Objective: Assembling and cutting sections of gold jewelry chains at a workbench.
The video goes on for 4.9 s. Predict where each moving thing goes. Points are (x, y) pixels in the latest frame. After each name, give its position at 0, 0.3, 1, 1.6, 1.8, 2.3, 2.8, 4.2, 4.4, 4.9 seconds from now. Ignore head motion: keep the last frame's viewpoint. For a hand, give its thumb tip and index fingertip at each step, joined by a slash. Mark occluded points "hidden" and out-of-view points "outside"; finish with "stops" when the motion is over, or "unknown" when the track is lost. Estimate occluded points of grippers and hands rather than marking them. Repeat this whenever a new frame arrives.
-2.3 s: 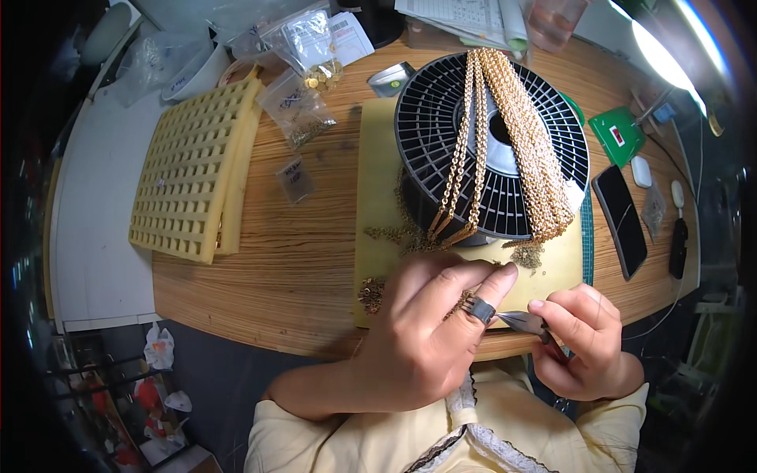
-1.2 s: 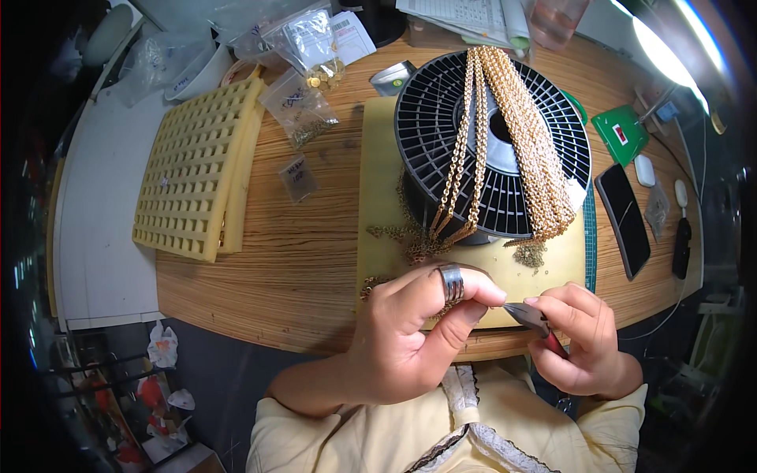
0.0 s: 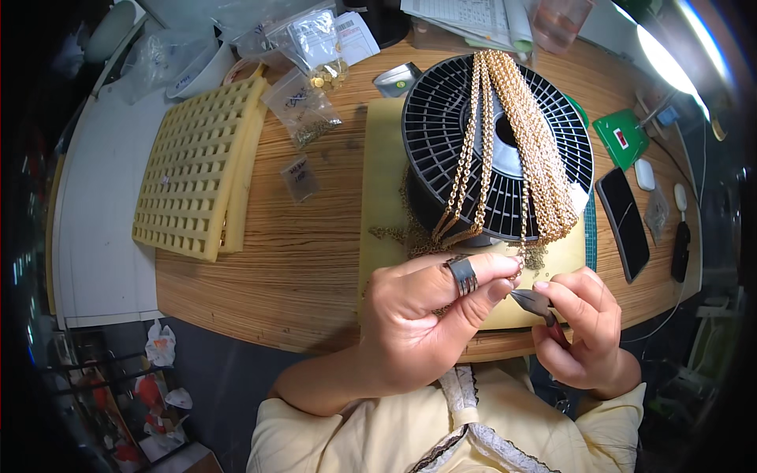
red-handled pliers: (544, 310) (549, 304) (546, 307) (538, 300) (536, 304) (529, 310) (567, 304) (549, 329) (551, 326) (550, 332)
gold chain strand: (524, 201) (516, 201) (516, 202) (520, 203) (520, 203) (518, 201) (512, 201) stops
thin gold chain: (491, 303) (484, 305) (484, 308) hidden hidden hidden (479, 309) (470, 319) (462, 316) hidden
left hand: (499, 282)/(504, 264) (493, 280)/(499, 264) (490, 280)/(498, 263) (473, 297)/(492, 253) (476, 301)/(495, 251) (468, 286)/(470, 234) (459, 298)/(460, 291) (505, 327)/(503, 312) (508, 326)/(511, 313) (510, 339)/(517, 317)
right hand: (541, 328)/(535, 286) (540, 335)/(533, 289) (538, 335)/(533, 289) (546, 311)/(542, 274) (543, 311)/(539, 277) (530, 330)/(526, 286) (576, 331)/(574, 291) (568, 331)/(558, 305) (562, 335)/(556, 297) (550, 345)/(550, 298)

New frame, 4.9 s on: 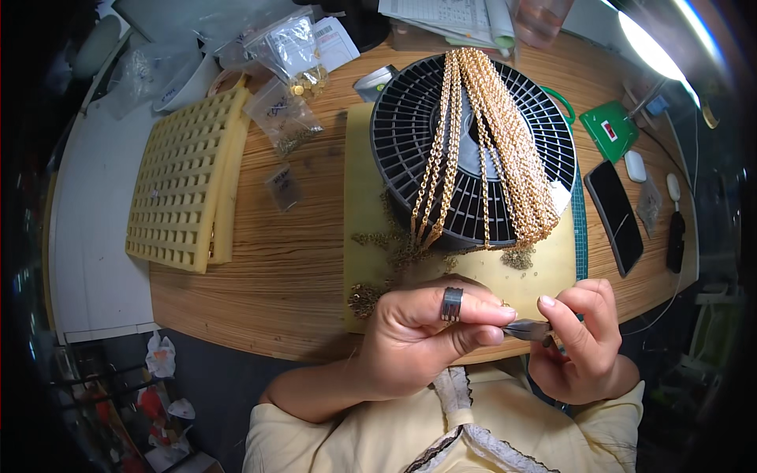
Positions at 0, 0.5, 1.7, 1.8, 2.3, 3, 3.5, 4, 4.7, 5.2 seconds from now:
red-handled pliers: (539, 332) (539, 331) (535, 322) (534, 324) (541, 330) (535, 315) (537, 316) (527, 308) (519, 312) (556, 294)
gold chain strand: hidden hidden hidden hidden hidden (514, 203) (508, 206) (502, 205) (502, 204) (496, 203)
thin gold chain: hidden hidden hidden hidden (445, 321) (487, 300) (433, 315) hidden hidden (465, 314)
left hand: (495, 342)/(502, 319) (498, 338)/(502, 319) (484, 297)/(497, 286) (487, 301)/(499, 289) (481, 313)/(501, 302) (480, 273)/(479, 255) (477, 292)/(482, 277) (466, 309)/(487, 263) (450, 294)/(459, 246) (448, 305)/(441, 304)
right hand: (541, 345)/(537, 299) (533, 344)/(530, 302) (540, 341)/(532, 300) (536, 343)/(528, 301) (534, 353)/(523, 311) (536, 333)/(532, 291) (533, 335)/(525, 292) (537, 318)/(529, 281) (525, 331)/(515, 287) (567, 320)/(562, 281)

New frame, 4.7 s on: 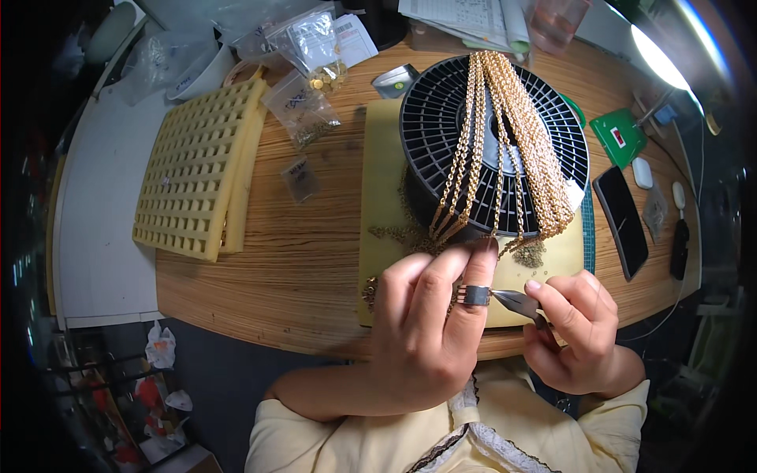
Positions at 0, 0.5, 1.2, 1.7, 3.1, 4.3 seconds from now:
red-handled pliers: (530, 309) (564, 294) (565, 293) (563, 297) (539, 321) (535, 322)
thin gold chain: hidden (476, 310) (470, 311) hidden (483, 279) (482, 278)
left hand: (464, 289)/(477, 241) (459, 302)/(453, 300) (449, 312)/(447, 306) (488, 317)/(488, 308) (496, 326)/(500, 307) (473, 320)/(504, 292)
right hand: (534, 329)/(528, 284) (573, 320)/(570, 281) (577, 316)/(575, 281) (574, 319)/(570, 283) (552, 336)/(543, 298) (550, 335)/(540, 298)

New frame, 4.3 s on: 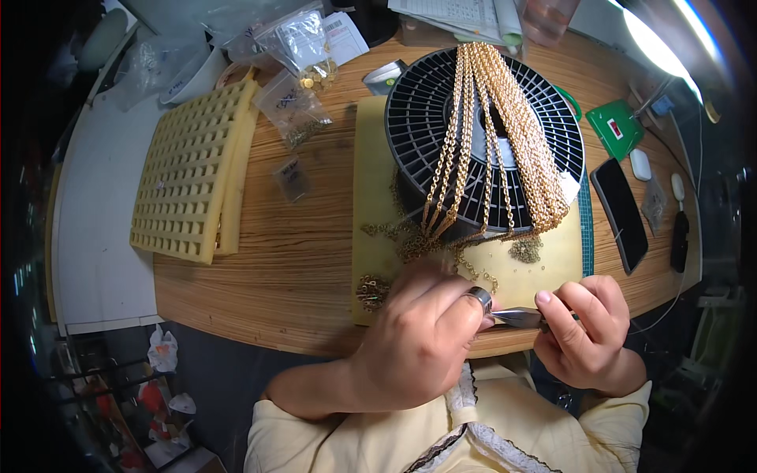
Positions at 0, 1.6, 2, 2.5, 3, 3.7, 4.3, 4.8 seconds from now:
red-handled pliers: (532, 318) (544, 311) (543, 308) (533, 300) (524, 303) (519, 309) (522, 313) (553, 299)
thin gold chain: (477, 274) (499, 299) (442, 312) hidden hidden hidden hidden (442, 307)
left hand: (469, 318)/(499, 289) (493, 278)/(493, 262) (489, 285)/(489, 271) (476, 294)/(495, 262) (470, 292)/(482, 237) (469, 287)/(461, 231) (468, 295)/(467, 235) (412, 276)/(394, 213)
right hand: (549, 331)/(536, 293) (544, 332)/(540, 287) (541, 333)/(533, 285) (538, 313)/(534, 272) (528, 317)/(521, 275) (523, 333)/(508, 285) (521, 334)/(510, 286) (552, 322)/(547, 278)

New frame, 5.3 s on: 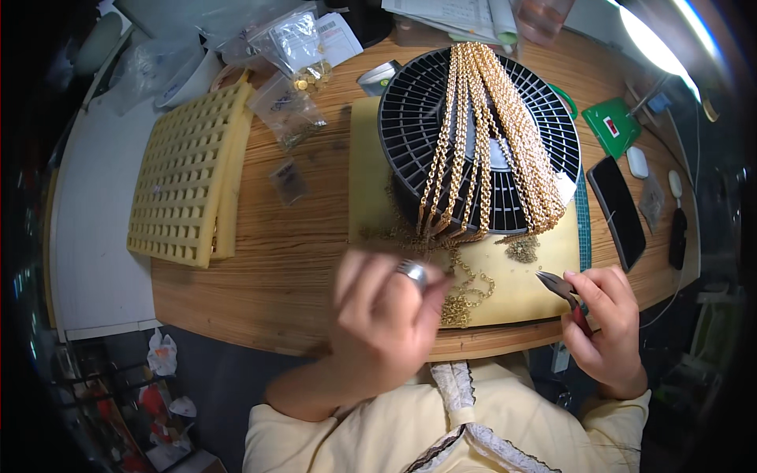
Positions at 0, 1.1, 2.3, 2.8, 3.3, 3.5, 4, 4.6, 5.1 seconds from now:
red-handled pliers: (568, 292) (558, 283) (556, 283) (533, 314) (535, 320) (535, 320) (533, 314) (535, 321) (535, 322)
thin gold chain: (457, 305) hidden hidden (447, 319) hidden hidden hidden (448, 310) (448, 315)
left hand: (446, 283)/(429, 279) (465, 300)/(477, 288) (471, 304)/(485, 282) (484, 318)/(486, 301) (489, 328)/(493, 309) (489, 319)/(498, 290) (461, 314)/(498, 277) (481, 300)/(486, 294) (483, 305)/(490, 297)
right hand: (572, 316)/(568, 276) (569, 307)/(565, 272) (571, 306)/(564, 272) (554, 327)/(542, 288) (545, 336)/(532, 294) (543, 338)/(532, 299) (545, 330)/(536, 290) (542, 340)/(530, 300) (541, 341)/(531, 299)

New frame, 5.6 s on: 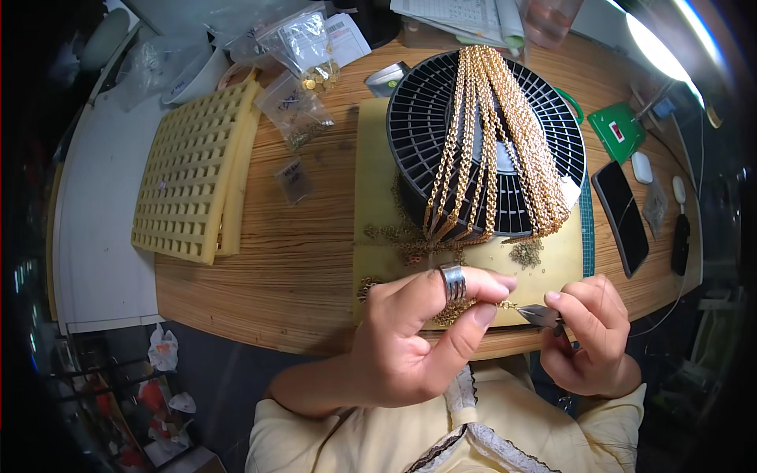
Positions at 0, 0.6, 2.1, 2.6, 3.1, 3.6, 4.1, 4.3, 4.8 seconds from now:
red-handled pliers: (552, 318) (550, 319) (538, 305) (534, 303) (543, 298) (542, 300) (532, 303) (532, 302) (555, 295)
gold chain strand: hidden (527, 197) (497, 200) stops
thin gold chain: (454, 312) hidden (433, 303) (436, 304) (439, 310) hidden hidden hidden (466, 310)
left hand: (489, 301)/(495, 288) (512, 262)/(511, 242) (476, 282)/(478, 264) (482, 282)/(462, 239) (467, 277)/(487, 249) (450, 285)/(495, 246) (441, 289)/(466, 218) (439, 290)/(462, 218) (445, 301)/(442, 299)
right hand: (547, 341)/(543, 296) (546, 335)/(544, 291) (533, 341)/(514, 300) (534, 324)/(523, 281) (543, 311)/(540, 265) (549, 301)/(542, 269) (529, 331)/(520, 275) (535, 326)/(523, 271) (568, 321)/(561, 280)

